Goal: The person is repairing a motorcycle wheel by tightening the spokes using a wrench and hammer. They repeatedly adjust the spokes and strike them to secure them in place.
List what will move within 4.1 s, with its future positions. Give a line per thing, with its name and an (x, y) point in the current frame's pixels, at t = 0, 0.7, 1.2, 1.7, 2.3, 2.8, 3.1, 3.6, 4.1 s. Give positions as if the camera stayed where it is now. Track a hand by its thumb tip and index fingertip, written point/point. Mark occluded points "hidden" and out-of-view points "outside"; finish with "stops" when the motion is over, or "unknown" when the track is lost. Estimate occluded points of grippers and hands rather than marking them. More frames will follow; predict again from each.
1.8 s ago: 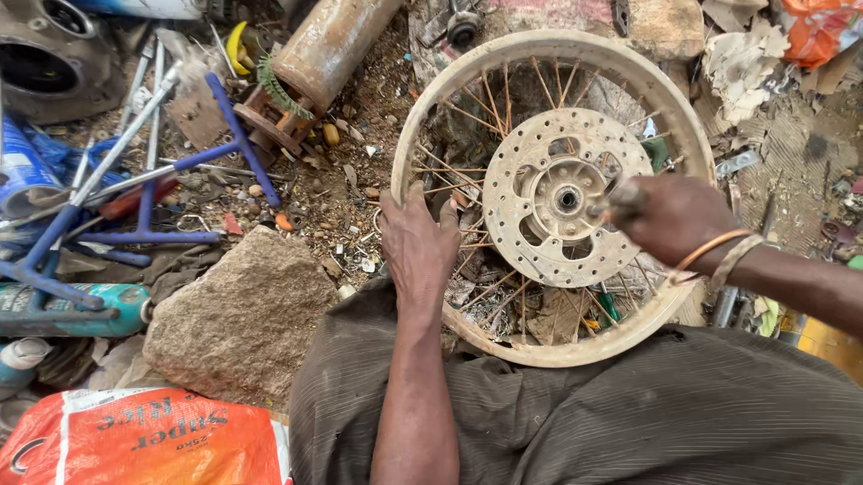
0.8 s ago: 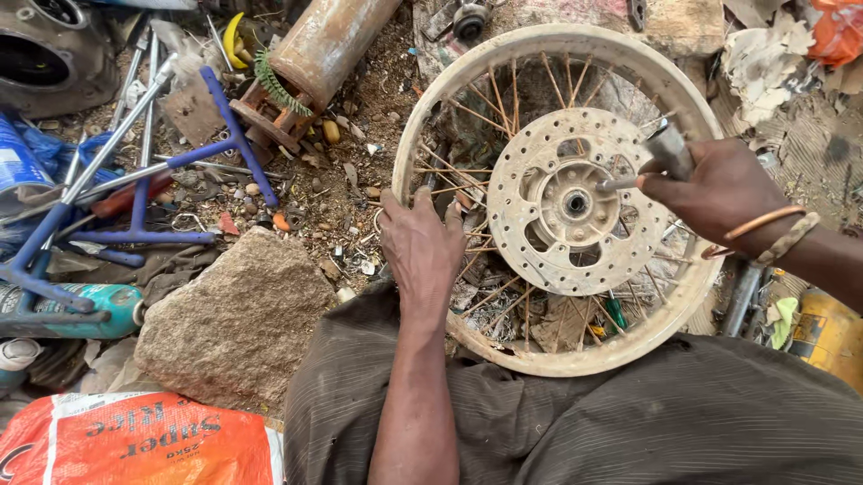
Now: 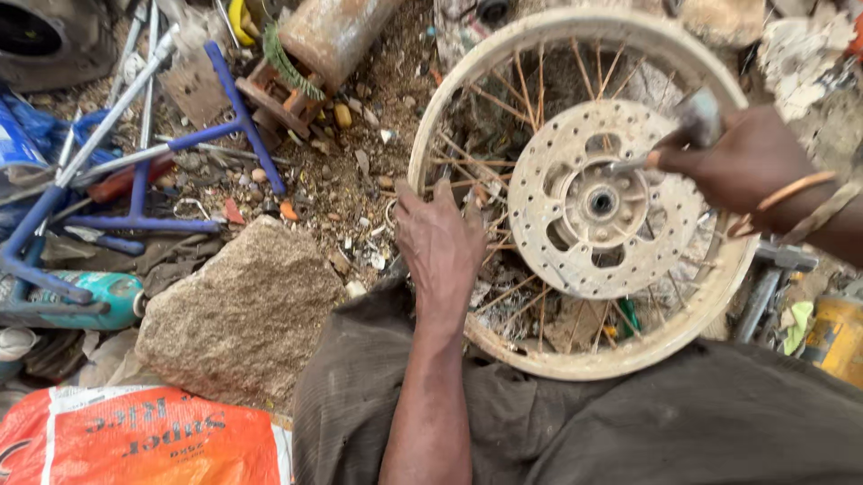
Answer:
silver socket wrench with hex key: (693, 124) (653, 157) (631, 183) (666, 141) (613, 198) (657, 200) (653, 207) (618, 224) (688, 228)
right hand: (659, 159)/(671, 166) (638, 179)/(655, 183) (640, 189)/(631, 179) (624, 177)/(633, 186) (607, 204)/(606, 191) (624, 226)/(646, 232) (620, 228)/(631, 232) (619, 236)/(611, 227) (652, 244)/(668, 249)

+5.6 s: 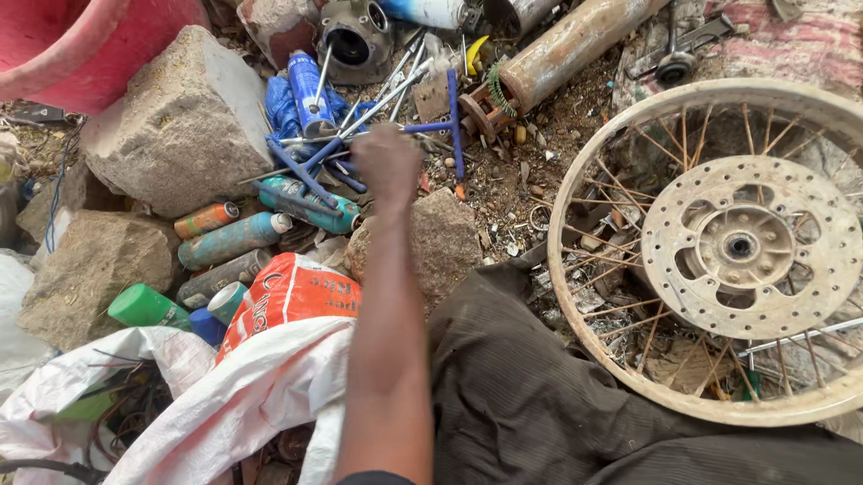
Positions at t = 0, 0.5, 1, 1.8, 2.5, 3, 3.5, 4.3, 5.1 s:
blue T-handle wrench with large socket: (345, 133) (351, 115) (469, 45) outside (473, 148) (434, 137) (453, 146) stops
blue T-handle wrench with slim shaft: (407, 129) (407, 129) (407, 129) (407, 129) (407, 129) (407, 129) (400, 102) (671, 193) outside
left hand: (399, 132)/(396, 137) (325, 144)/(322, 139) (465, 94)/(468, 95) outside (483, 136)/(505, 133) (417, 126)/(403, 122) (439, 91)/(433, 90) (761, 235)/(792, 230) (665, 258)/(698, 235)

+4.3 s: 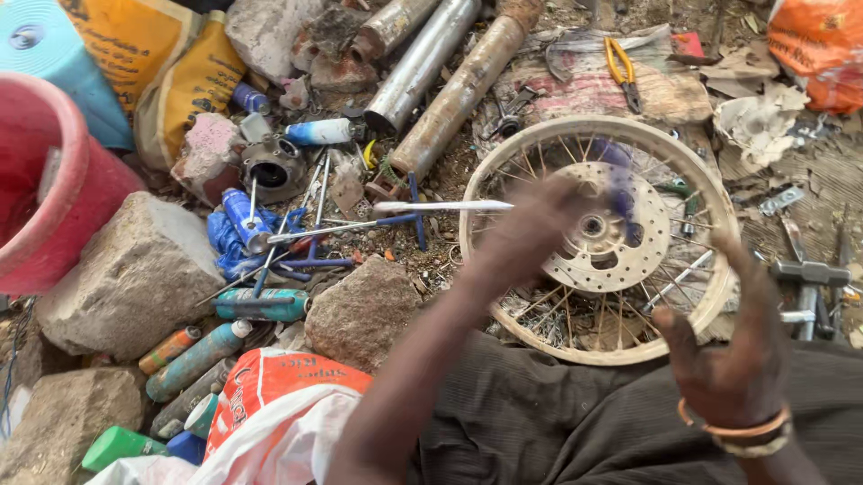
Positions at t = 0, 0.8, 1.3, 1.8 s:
blue T-handle wrench with slim shaft: (502, 205) (743, 243) (706, 227) (649, 206)
left hand: (581, 215)/(600, 206) (559, 260)/(573, 235) (557, 256)/(563, 244) (563, 255)/(566, 244)
right hand: (672, 308)/(722, 266) outside (806, 201)/(814, 199) (706, 185)/(686, 150)

